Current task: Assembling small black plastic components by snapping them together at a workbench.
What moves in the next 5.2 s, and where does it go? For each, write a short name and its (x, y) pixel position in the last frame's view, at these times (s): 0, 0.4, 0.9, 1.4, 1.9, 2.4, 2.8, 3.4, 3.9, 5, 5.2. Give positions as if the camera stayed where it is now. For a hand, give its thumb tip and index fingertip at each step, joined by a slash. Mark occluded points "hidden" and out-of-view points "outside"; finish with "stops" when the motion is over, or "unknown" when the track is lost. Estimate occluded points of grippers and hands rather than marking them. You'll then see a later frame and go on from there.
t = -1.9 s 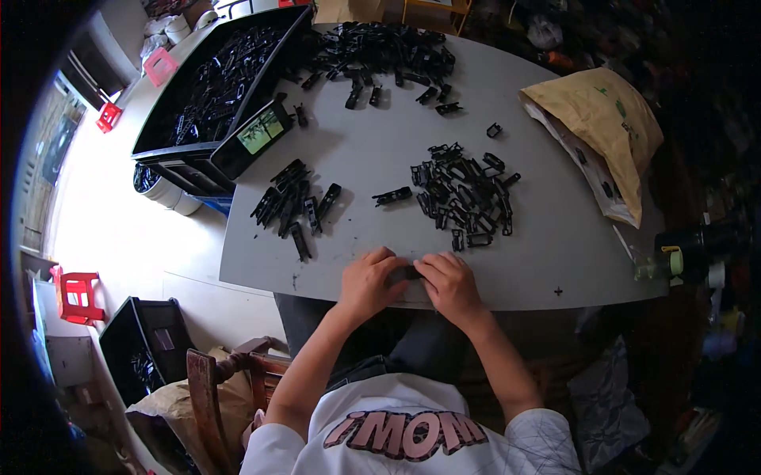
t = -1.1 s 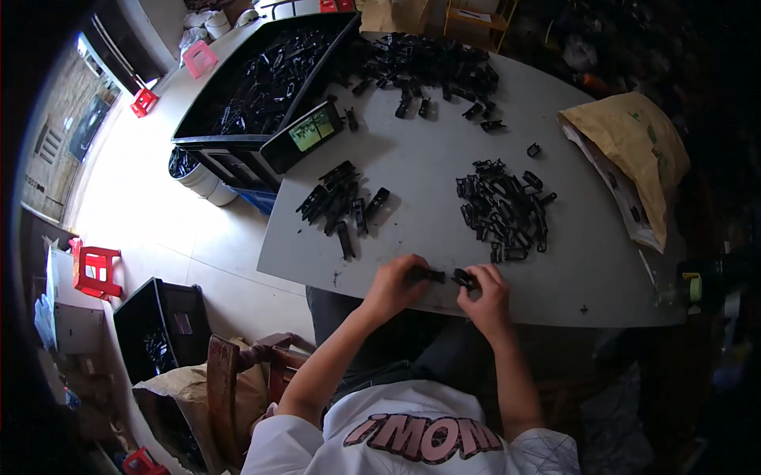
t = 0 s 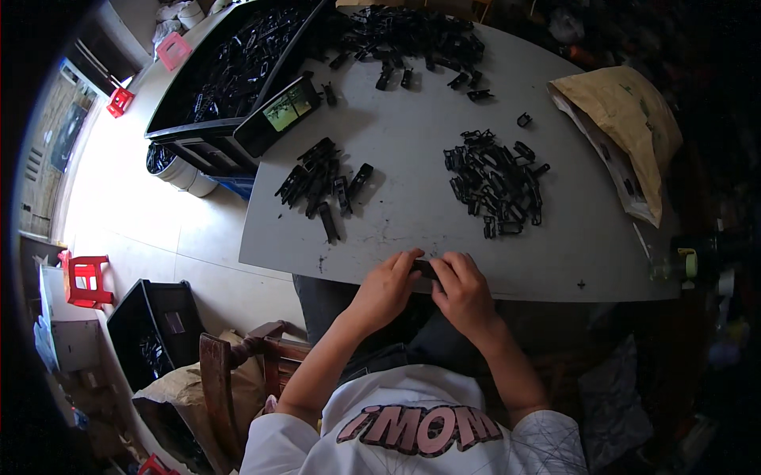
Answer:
long black plastic piece: (420, 267) (421, 269) (425, 284) (416, 290) hidden hidden hidden hidden hidden hidden hidden
small black plastic clip: (430, 271) (428, 274) (439, 289) (431, 297) hidden hidden hidden hidden hidden hidden hidden
long black plastic piece: (328, 223) (328, 223) (328, 223) (328, 223) (328, 223) (331, 228) (393, 258) (400, 270) (394, 267) hidden hidden
small black plastic clip: hidden hidden hidden hidden (489, 224) (439, 253) (439, 253) (438, 253) (407, 264) hidden hidden
small black plastic clip: hidden hidden hidden hidden hidden hidden (499, 244) (448, 260) hidden hidden hidden
long black plastic piece: (359, 180) (359, 180) (359, 180) (359, 180) (359, 180) (359, 180) (359, 180) (359, 180) (359, 180) (359, 180) (361, 197)
left hand: (417, 274)/(421, 255) (419, 278)/(423, 260) (416, 288)/(427, 272) (412, 291)/(415, 275) (341, 258)/(345, 248) (315, 236)/(324, 219) (381, 269)/(386, 250) (393, 281)/(399, 262) (402, 276)/(405, 255) (343, 220)/(346, 205) (343, 224)/(348, 205)
right hand: (437, 284)/(434, 263) (433, 285)/(429, 264) (429, 296)/(439, 291) (423, 310)/(427, 301) (483, 229)/(491, 227) (482, 245)/(483, 234) (488, 252)/(500, 250) (444, 264)/(445, 244) (417, 279)/(415, 259) (486, 208)/(491, 197) (486, 215)/(490, 206)

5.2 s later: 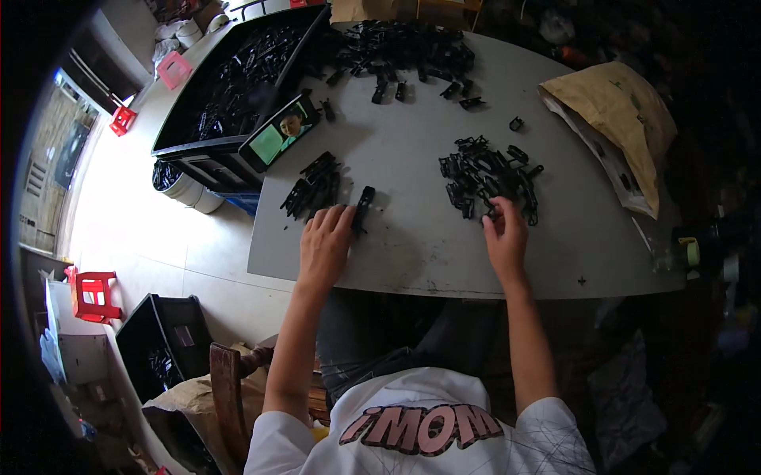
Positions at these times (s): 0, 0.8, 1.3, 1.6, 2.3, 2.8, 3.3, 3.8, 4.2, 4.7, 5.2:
long black plastic piece: (363, 205) (395, 249) (414, 264) (411, 266) (404, 262) (404, 260) (422, 268) hidden hidden hidden hidden
small black plastic clip: (492, 213) (446, 245) (446, 245) (446, 245) (440, 245) (420, 267) (433, 281) hidden hidden hidden hidden
small black plastic clip: hidden (509, 194) (486, 248) (476, 259) (448, 253) (431, 277) (445, 287) hidden hidden hidden hidden
long black plastic piece: (353, 201) (353, 201) (353, 201) (353, 201) (353, 201) (353, 201) (353, 201) (367, 205) (399, 221) (430, 257) (414, 255)
small black plastic clip: hidden hidden hidden hidden hidden hidden (498, 216) (496, 234) (467, 257) (466, 255) (424, 268)
small black plastic clip: hidden hidden hidden hidden hidden hidden (514, 217) (514, 217) (514, 220) (478, 255) (438, 275)
left hand: (347, 233)/(350, 214) (384, 263)/(385, 248) (404, 275)/(406, 263) (401, 278)/(402, 259) (402, 277)/(407, 259) (403, 276)/(408, 255) (419, 282)/(423, 262) (338, 226)/(351, 203) (369, 239)/(379, 221) (406, 256)/(409, 256) (412, 258)/(413, 256)
right hand: (484, 218)/(488, 209) (507, 191)/(513, 189) (492, 246)/(499, 229) (493, 258)/(489, 240) (442, 254)/(450, 241) (427, 278)/(423, 259) (427, 292)/(438, 285) (490, 239)/(498, 222) (515, 224)/(523, 215) (472, 263)/(484, 248) (434, 277)/(436, 260)

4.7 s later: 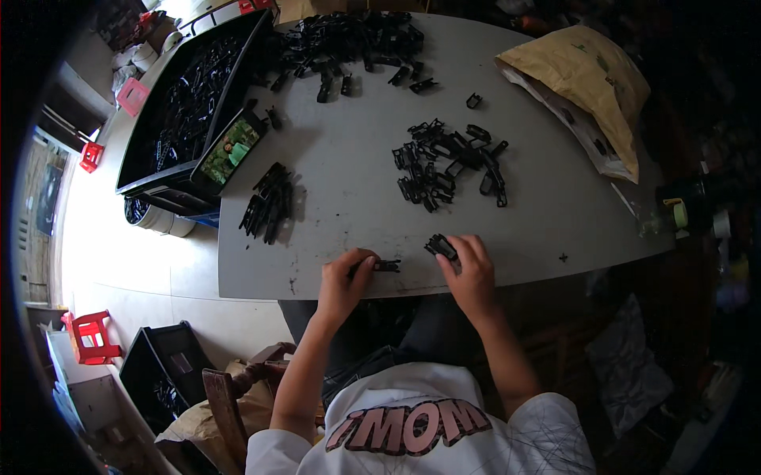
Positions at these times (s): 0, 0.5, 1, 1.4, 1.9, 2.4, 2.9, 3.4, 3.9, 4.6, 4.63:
long black plastic piece: (379, 266) (372, 265) (385, 282) hidden hidden hidden hidden hidden hidden hidden hidden
small black plastic clip: (434, 247) (391, 266) (404, 284) hidden hidden hidden hidden hidden hidden hidden hidden
small black plastic clip: (445, 247) (404, 274) (416, 286) hidden hidden hidden hidden hidden hidden hidden hidden
long black plastic piece: hidden hidden hidden hidden hidden (273, 226) (378, 265) (382, 268) (384, 270) (379, 276) (381, 277)
small black plastic clip: hidden hidden hidden (435, 199) (432, 251) (426, 260) (426, 260) (417, 260) (406, 260) stops
small black plastic clip: hidden hidden hidden hidden hidden (447, 189) (447, 245) (430, 261) (413, 262) (407, 269) (407, 269)
left hand: (369, 258)/(374, 257) (377, 259)/(378, 257) (387, 287)/(389, 267) (395, 320)/(395, 305) (288, 221)/(283, 208) (280, 235)/(272, 210) (373, 266)/(372, 250) (376, 271)/(375, 255) (376, 275)/(376, 256) (372, 282)/(373, 263) (372, 282)/(373, 263)
right hand: (441, 255)/(451, 239) (402, 276)/(401, 259) (401, 291)/(411, 284) (424, 207)/(432, 202) (427, 256)/(427, 244) (446, 198)/(447, 179) (442, 252)/(449, 232) (423, 268)/(430, 250) (415, 269)/(413, 252) (408, 274)/(411, 240) (407, 277)/(409, 241)

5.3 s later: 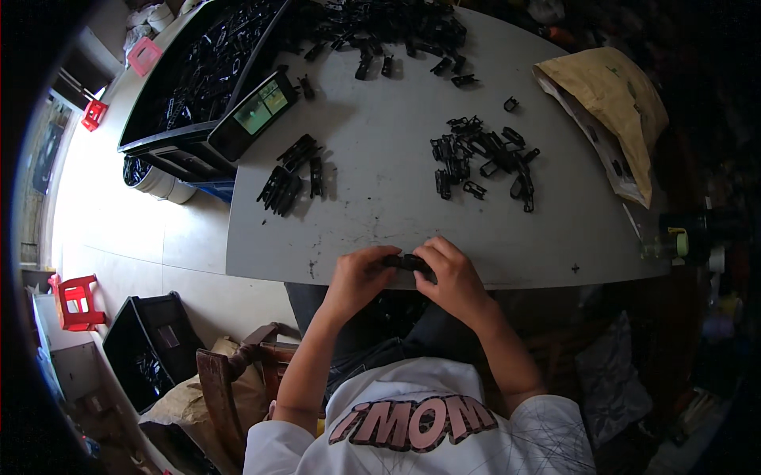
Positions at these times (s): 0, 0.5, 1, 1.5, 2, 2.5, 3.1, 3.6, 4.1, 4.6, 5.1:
long black plastic piece: (316, 177) (316, 177) (316, 177) (316, 177) (317, 168) (347, 198) (393, 244) (386, 255) (387, 260) (381, 259) (386, 270)
small black plastic clip: (474, 190) (474, 190) (474, 190) (474, 190) (473, 187) (474, 217) (433, 215) (418, 226) (424, 244) (411, 253) (407, 275)
small black plastic clip: hidden hidden hidden hidden hidden hidden (474, 221) (481, 228) (442, 243) (422, 261) (421, 280)
left hand: (388, 272)/(394, 251) (395, 271)/(397, 250) (398, 270)/(402, 254) (386, 249)/(391, 231) (328, 180)/(321, 171) (349, 192)/(345, 166) (387, 243)/(388, 225) (382, 259)/(382, 239) (380, 267)/(382, 246) (381, 267)/(384, 245) (392, 276)/(391, 257)
right hand: (419, 272)/(419, 253) (407, 278)/(410, 263) (407, 280)/(418, 271) (400, 271)/(408, 263) (462, 202)/(469, 188) (481, 209)/(490, 206) (473, 231)/(478, 220) (423, 234)/(431, 221) (439, 246)/(449, 231) (410, 261)/(416, 245) (406, 285)/(413, 273)

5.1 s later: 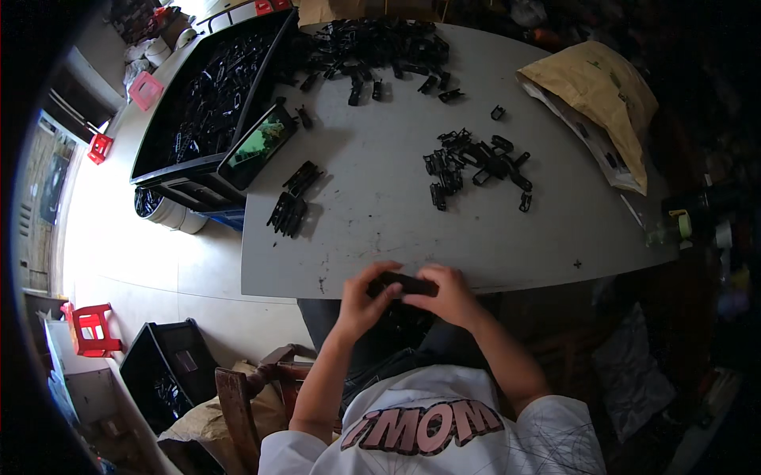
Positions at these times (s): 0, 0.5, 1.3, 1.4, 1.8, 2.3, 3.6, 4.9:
small black plastic clip: (524, 202) (524, 202) (524, 202) (524, 202) (524, 202) (451, 253) (407, 269) hidden
small black plastic clip: hidden hidden (482, 177) (482, 177) (478, 217) (466, 251) (416, 272) hidden
left hand: (398, 287)/(396, 269) (357, 259)/(357, 248) (374, 257)/(371, 241) (375, 258)/(373, 243) (383, 261)/(381, 249) (384, 268)/(382, 251) (388, 270)/(389, 247) (297, 216)/(294, 206)
right hand: (412, 295)/(419, 282) (493, 242)/(507, 238) (488, 187)/(486, 175) (487, 186)/(485, 175) (479, 213)/(482, 202) (463, 255)/(458, 241) (406, 280)/(412, 256) (444, 228)/(456, 221)

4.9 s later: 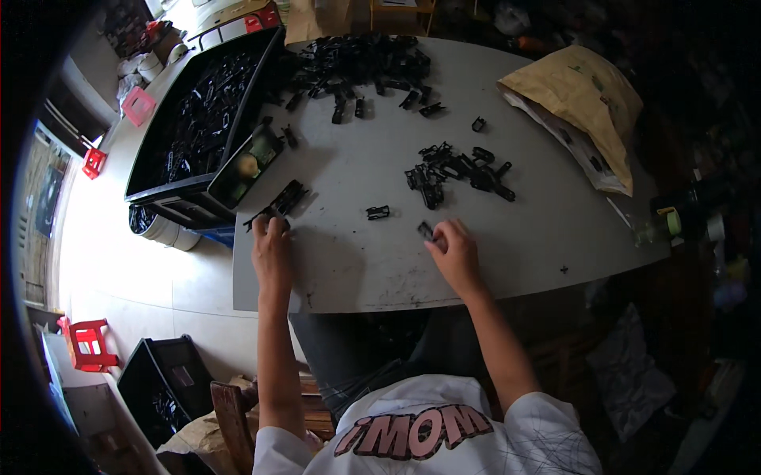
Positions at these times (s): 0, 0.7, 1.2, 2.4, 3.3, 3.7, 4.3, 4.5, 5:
long black plastic piece: (274, 221) (370, 269) (375, 270) (361, 273) hidden hidden hidden hidden hidden
small black plastic clip: (427, 233) (424, 250) (424, 250) (380, 273) hidden hidden hidden hidden hidden
small black plastic clip: (504, 192) (499, 214) (439, 252) (390, 276) hidden hidden hidden hidden hidden
small black plastic clip: (378, 213) (378, 213) (378, 213) (378, 213) (378, 213) (378, 213) (378, 213) (409, 252) (384, 278)
long black plastic piece: hidden (293, 200) (293, 200) (293, 200) (302, 220) (317, 234) (364, 278) stops
small black plastic clip: hidden hidden hidden hidden (488, 189) (468, 226) (445, 247) (422, 255) (397, 284)
left hand: (285, 234)/(281, 225) (364, 274)/(362, 255) (370, 279)/(368, 260) (366, 277)/(366, 261) (299, 227)/(297, 217) (314, 245)/(310, 232) (361, 284)/(361, 268) (365, 289)/(365, 272) (369, 288)/(370, 271)
right hand: (427, 241)/(439, 234) (506, 219)/(507, 215) (435, 259)/(440, 243) (382, 277)/(387, 266) (482, 193)/(489, 186) (466, 229)/(476, 222) (443, 253)/(449, 236) (417, 260)/(421, 245) (389, 284)/(387, 268)

